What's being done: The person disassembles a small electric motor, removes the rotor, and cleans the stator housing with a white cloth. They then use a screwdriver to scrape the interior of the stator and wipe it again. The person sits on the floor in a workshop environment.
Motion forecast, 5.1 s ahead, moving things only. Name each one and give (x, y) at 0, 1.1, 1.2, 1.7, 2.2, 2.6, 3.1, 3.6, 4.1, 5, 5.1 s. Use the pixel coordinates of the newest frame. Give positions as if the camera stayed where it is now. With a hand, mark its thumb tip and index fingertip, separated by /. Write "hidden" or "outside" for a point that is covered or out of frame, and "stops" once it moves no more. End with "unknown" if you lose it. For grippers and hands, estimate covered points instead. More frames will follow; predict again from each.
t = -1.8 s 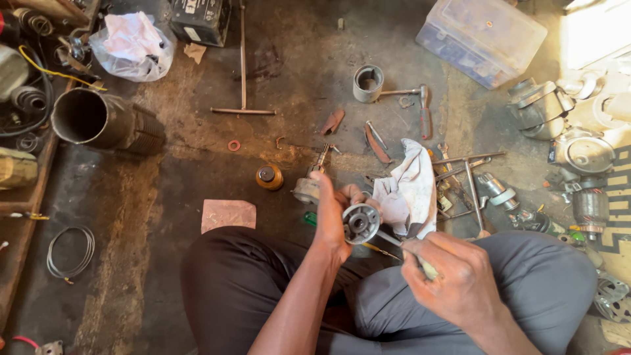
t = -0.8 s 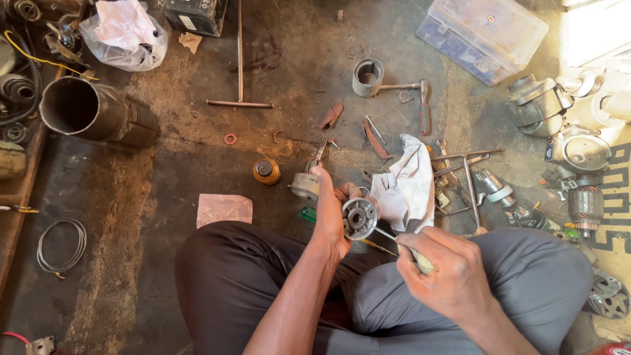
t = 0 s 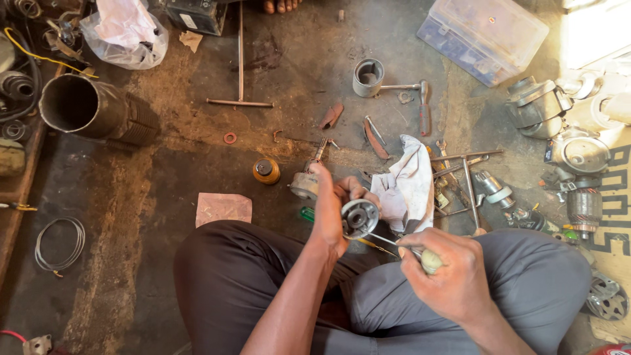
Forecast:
screwdriver with pale olive handle: (411, 251) (408, 247) (408, 248) (404, 249) (408, 246) (408, 249) (397, 257) (393, 261) (393, 261) (386, 252) (388, 250)
right hand: (406, 251)/(406, 242) (401, 248)/(402, 239) (403, 249)/(402, 240) (398, 248)/(399, 240) (402, 246)/(402, 239) (402, 250)/(401, 241) (392, 258)/(393, 248) (387, 258)/(386, 251) (387, 257)/(386, 251) (384, 254)/(386, 248) (385, 251)/(388, 245)

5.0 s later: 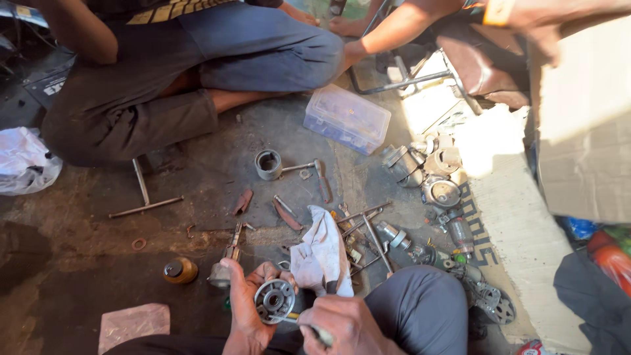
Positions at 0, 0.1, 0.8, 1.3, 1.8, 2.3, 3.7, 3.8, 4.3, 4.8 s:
round metal motor end housing: (274, 301) (274, 299) (283, 297) (282, 298) (285, 298) (254, 293) (104, 289) (88, 274) (118, 282) (166, 279)
screwdriver with pale olive handle: (308, 327) (309, 325) (314, 326) (313, 329) (316, 329) (343, 290) (338, 286) (338, 286) (338, 289) (333, 289)
left hand: (222, 259)/(267, 282) (220, 260)/(266, 282) (227, 260)/(273, 282) (226, 259)/(272, 281) (230, 261)/(274, 281) (215, 259)/(241, 282) (114, 295)/(103, 274) (100, 288)/(75, 270) (122, 294)/(109, 276) (149, 286)/(164, 268)
right hand: (307, 330)/(306, 323) (307, 326)/(307, 320) (311, 325)/(311, 320) (311, 330)/(308, 323) (315, 330)/(313, 324) (336, 291)/(334, 279) (338, 288)/(334, 274) (338, 289)/(335, 276) (334, 291)/(333, 280) (330, 290)/(328, 280)

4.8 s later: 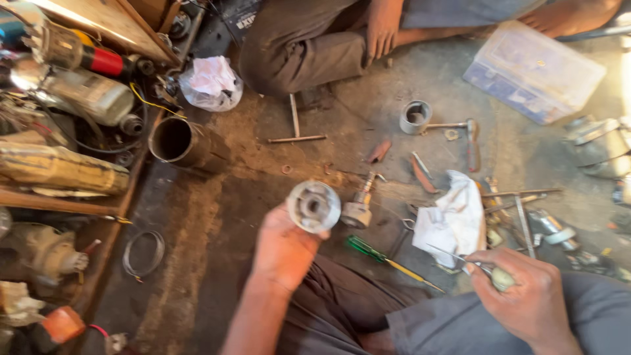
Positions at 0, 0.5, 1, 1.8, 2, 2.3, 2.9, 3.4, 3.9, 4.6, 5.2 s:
round metal motor end housing: (314, 206) (409, 261) (419, 272) (422, 281) (424, 284) (424, 285) (419, 276) (415, 271) (415, 270) (420, 284) (418, 283)
screwdriver with pale olive handle: (479, 267) (515, 299) (480, 317) (481, 307) (483, 306) (483, 308) (476, 311) (475, 307) (472, 294) (490, 298) (515, 293)
left hand: (301, 209)/(312, 196) (394, 256)/(413, 250) (406, 258)/(424, 257) (407, 256)/(417, 268) (411, 257)/(416, 274) (414, 259)/(418, 279) (406, 253)/(416, 270) (398, 257)/(411, 265) (398, 258)/(411, 264) (410, 259)/(420, 279) (406, 255)/(416, 274)
right hand: (475, 267)/(475, 255) (512, 293)/(515, 285) (474, 313)/(475, 306) (473, 303)/(475, 298) (475, 305)/(473, 299) (473, 307)/(474, 301) (471, 310)/(472, 300) (472, 307)/(471, 297) (466, 291)/(468, 283) (485, 298)/(483, 292) (508, 292)/(503, 286)

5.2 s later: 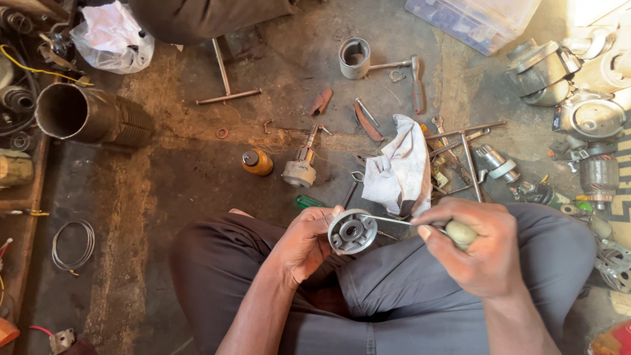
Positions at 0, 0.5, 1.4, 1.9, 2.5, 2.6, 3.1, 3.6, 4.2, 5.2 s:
round metal motor end housing: (352, 232) (353, 233) (349, 237) (348, 244) (349, 241) (348, 238) (341, 218) (340, 214) (338, 209) (340, 215)
screwdriver with pale olive handle: (432, 228) (423, 241) (420, 246) (426, 239) (423, 243) (422, 241) (415, 245) (406, 242) (385, 246) (393, 251)
left hand: (339, 207)/(350, 224) (340, 209)/(351, 225) (339, 218)/(351, 220) (341, 217)/(351, 228) (341, 218)/(356, 226) (341, 219)/(355, 223) (328, 205)/(337, 211) (325, 203)/(335, 206) (324, 202)/(337, 204) (328, 204)/(340, 207)
right hand: (425, 228)/(420, 223) (418, 239)/(416, 233) (415, 243)/(412, 237) (422, 241)/(418, 235) (418, 242)/(415, 236) (417, 240)/(414, 234) (412, 243)/(410, 235) (401, 242)/(400, 233) (389, 244)/(382, 234) (396, 243)/(390, 235)

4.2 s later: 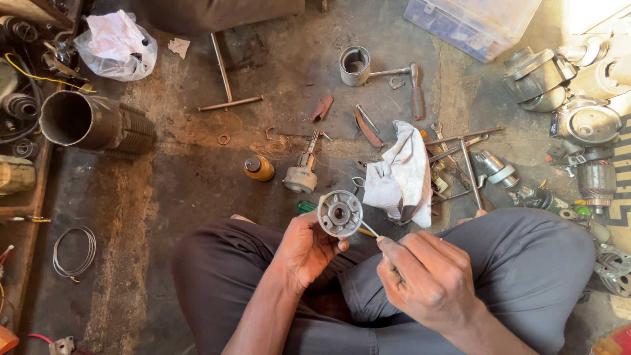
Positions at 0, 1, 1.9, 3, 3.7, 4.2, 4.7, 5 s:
screwdriver with pale olive handle: (387, 251) (397, 256) (400, 260) (399, 260) (407, 255) (405, 255) (408, 259) (385, 264)
right hand: (391, 249)/(385, 240) (399, 248)/(393, 241) (396, 256)/(394, 248) (395, 256)/(391, 250) (403, 256)/(399, 248) (400, 255)/(396, 248) (400, 257)/(397, 250) (385, 262)/(381, 254)

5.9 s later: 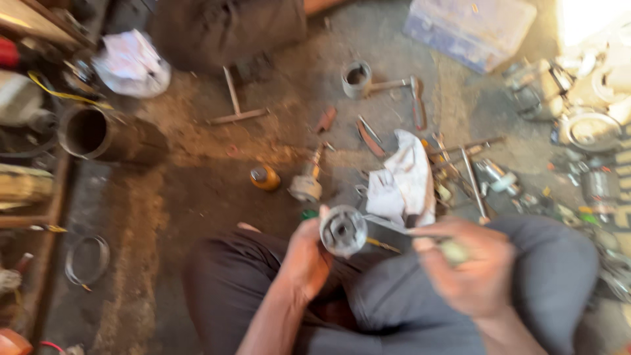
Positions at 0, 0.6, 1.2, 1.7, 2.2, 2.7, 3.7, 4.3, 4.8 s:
round metal motor end housing: (343, 231) (357, 230) (331, 204) (331, 209) stops
screwdriver with pale olive handle: (432, 241) (418, 215) (391, 219) (384, 219) stops
white cloth: (404, 181) (404, 181) (404, 181) (416, 191) (413, 185) (420, 177) (412, 177) (392, 180) (390, 183)
left hand: (324, 211)/(344, 223) (340, 208)/(364, 212) (306, 193)/(334, 188) (300, 194)/(341, 188) (304, 192)/(345, 189) (310, 191)/(350, 189) (309, 193)/(349, 193) (306, 194)/(344, 193) (305, 195)/(344, 194)
right hand: (425, 241)/(422, 233) (408, 221)/(404, 205) (402, 215)/(394, 198) (435, 175)/(449, 167) (429, 170)/(442, 159) (433, 168)/(432, 162) (426, 162)/(436, 151) (425, 155)/(423, 149) (427, 153)/(444, 158)

